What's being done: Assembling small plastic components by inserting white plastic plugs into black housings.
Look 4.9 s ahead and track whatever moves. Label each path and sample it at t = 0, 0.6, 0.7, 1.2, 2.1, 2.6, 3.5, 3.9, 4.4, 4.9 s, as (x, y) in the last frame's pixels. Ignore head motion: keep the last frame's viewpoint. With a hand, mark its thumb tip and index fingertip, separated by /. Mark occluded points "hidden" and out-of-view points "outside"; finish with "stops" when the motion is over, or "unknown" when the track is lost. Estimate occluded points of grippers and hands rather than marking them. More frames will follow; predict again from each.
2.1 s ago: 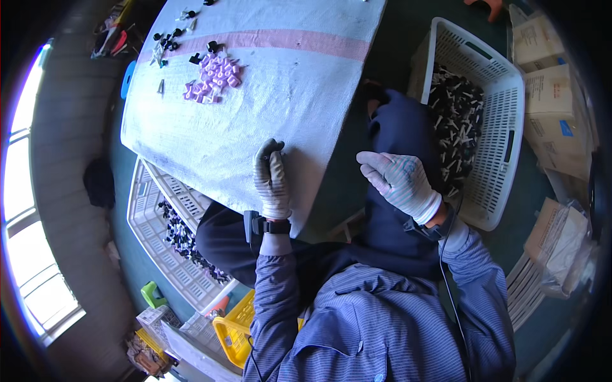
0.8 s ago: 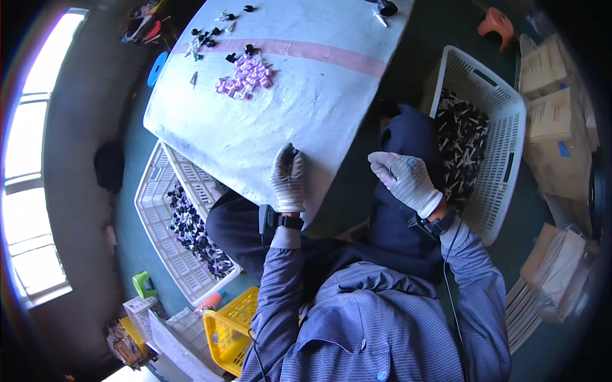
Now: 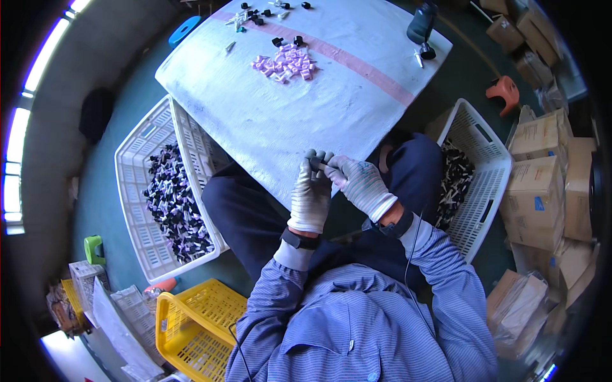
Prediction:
black housing with white stem: (317, 164) (328, 170) (327, 173) (324, 169) (288, 146) (295, 149) (303, 154) (304, 156) hidden hidden
left hand: (303, 162)/(314, 153) (323, 176)/(323, 160) (321, 177)/(322, 161) (318, 172)/(320, 157) (297, 150)/(291, 139) (303, 154)/(295, 141) (312, 163)/(306, 148) (313, 161)/(306, 147) (317, 169)/(313, 157) (319, 172)/(313, 168)
right hand: (328, 171)/(332, 168) (334, 184)/(336, 175) (333, 185)/(333, 178) (329, 177)/(327, 182) (307, 84)/(305, 76) (313, 103)/(314, 100) (306, 150)/(304, 143) (309, 153)/(307, 146) (270, 141)/(285, 139) (273, 146)/(293, 152)

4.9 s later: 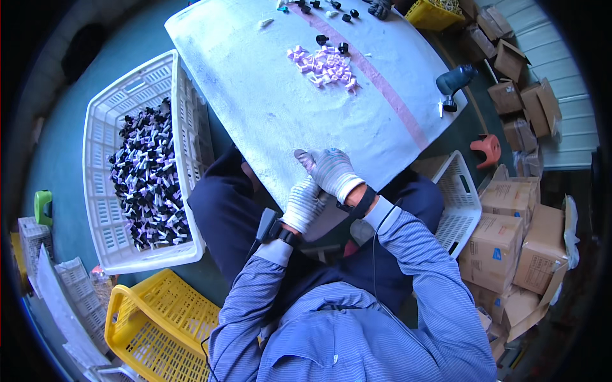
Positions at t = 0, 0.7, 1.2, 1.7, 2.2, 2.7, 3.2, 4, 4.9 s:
black housing with white stem: hidden (327, 173) (309, 179) hidden hidden hidden hidden hidden hidden
left hand: (329, 192)/(322, 185) (335, 183)/(330, 172) (319, 188)/(312, 178) (135, 210)/(144, 203) (285, 189)/(282, 173) (340, 193)/(337, 182) (341, 196)/(330, 185) (323, 195)/(321, 186) (345, 194)/(340, 185)
right hand: (296, 154)/(309, 165) (328, 133)/(324, 150) (334, 174)/(328, 169) (449, 188)/(438, 178) (454, 210)/(448, 205) (436, 233)/(432, 233) (410, 230)/(412, 230) (403, 227)/(405, 225) (396, 226)/(396, 226)

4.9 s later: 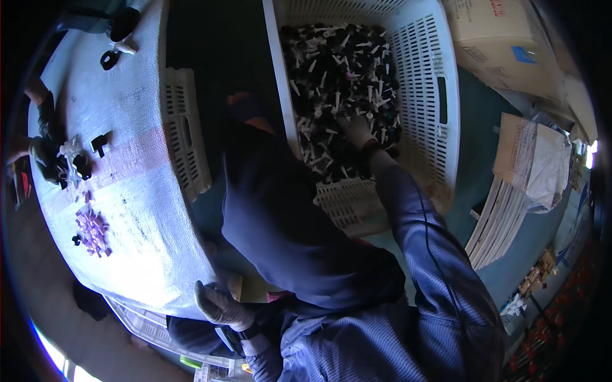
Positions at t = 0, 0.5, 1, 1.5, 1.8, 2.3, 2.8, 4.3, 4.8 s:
round black housing: hidden (277, 160) (196, 335) (203, 320) (210, 318) (217, 322) (212, 324) hidden (181, 277)
white plastic plug: hidden (312, 144) (205, 335) (219, 327) (219, 324) hidden hidden hidden hidden
left hand: (205, 292)/(197, 286) (214, 298)/(193, 281) (200, 350)/(182, 323) (195, 325)/(189, 313) (201, 321)/(196, 313) (206, 326)/(208, 315) (199, 329)/(200, 314) (183, 279)/(179, 270) (186, 276)/(174, 267)
right hand: (336, 122)/(338, 118) (298, 165)/(304, 177) (206, 345)/(212, 339) (223, 334)/(211, 319) (222, 331)/(226, 316) (229, 322)/(233, 311) (218, 317)/(220, 306) (192, 263)/(193, 258) (191, 260)/(189, 254)

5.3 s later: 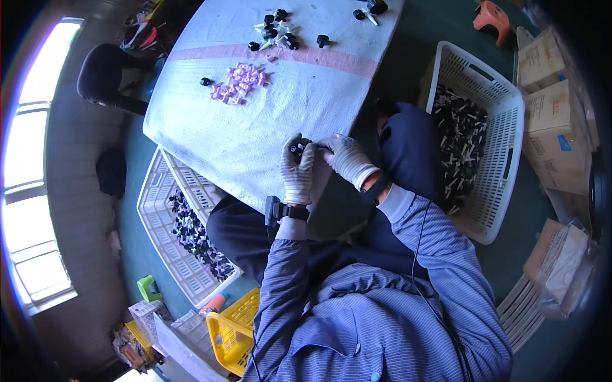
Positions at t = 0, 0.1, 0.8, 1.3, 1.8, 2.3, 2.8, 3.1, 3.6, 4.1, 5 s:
round black housing: (299, 148) (299, 148) (301, 151) hidden hidden hidden (303, 147) (295, 146) (285, 145) (274, 144) (367, 137)
white plastic plug: hidden hidden hidden hidden hidden hidden hidden hidden (299, 145) (293, 140) (377, 144)
left hand: (311, 148)/(299, 135) (312, 148)/(301, 135) (309, 149)/(302, 137) (310, 147)/(308, 137) (322, 150)/(312, 140) (295, 148)/(290, 140) (313, 145)/(303, 136) (307, 144)/(299, 134) (284, 143)/(291, 132) (260, 144)/(279, 129) (352, 129)/(376, 124)
right hand: (322, 152)/(319, 143) (321, 153)/(319, 143) (305, 150)/(302, 140) (302, 150)/(305, 147) (303, 151)/(305, 145) (294, 153)/(295, 147) (317, 139)/(310, 133) (313, 142)/(310, 135) (308, 151)/(303, 142) (303, 149)/(301, 142) (387, 152)/(381, 137)

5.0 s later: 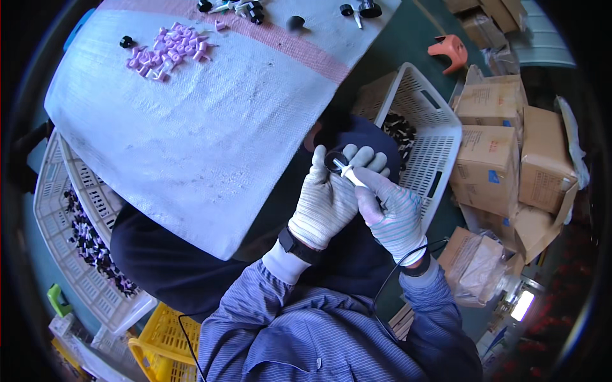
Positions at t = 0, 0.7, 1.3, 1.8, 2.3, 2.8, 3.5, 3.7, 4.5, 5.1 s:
round black housing: (336, 162) (334, 187) (274, 177) (248, 155) (254, 154) (249, 155) (242, 150) (243, 150) (247, 142) (244, 148)
white plastic plug: (352, 176) (341, 195) (279, 174) hidden hidden hidden hidden hidden hidden hidden
left hand: (317, 148)/(351, 149) (319, 176)/(354, 180) (287, 186)/(285, 162) (262, 158)/(249, 143) (268, 158)/(254, 142) (266, 158)/(252, 144) (256, 153)/(243, 140) (256, 155)/(244, 140) (252, 148)/(244, 132) (257, 152)/(246, 136)
right hand: (362, 188)/(359, 170) (344, 207)/(342, 190) (292, 188)/(287, 177) (264, 163)/(261, 149) (265, 160)/(263, 149) (262, 158)/(260, 148) (254, 161)/(257, 150) (254, 162)/(258, 152) (250, 157)/(251, 144) (270, 137)/(268, 130)

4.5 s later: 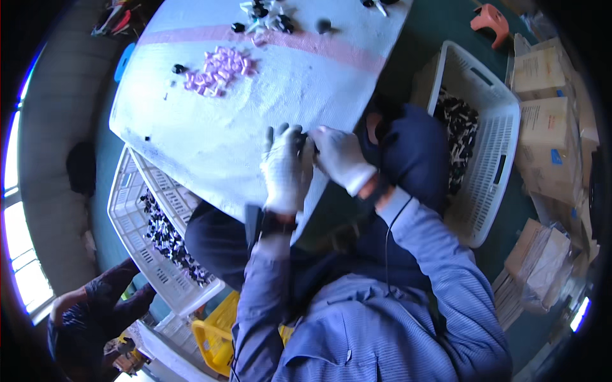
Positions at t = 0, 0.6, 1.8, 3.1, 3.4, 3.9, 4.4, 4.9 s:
right hand: (307, 153)/(307, 142) (323, 134)/(321, 127) (312, 145)/(311, 139) stops

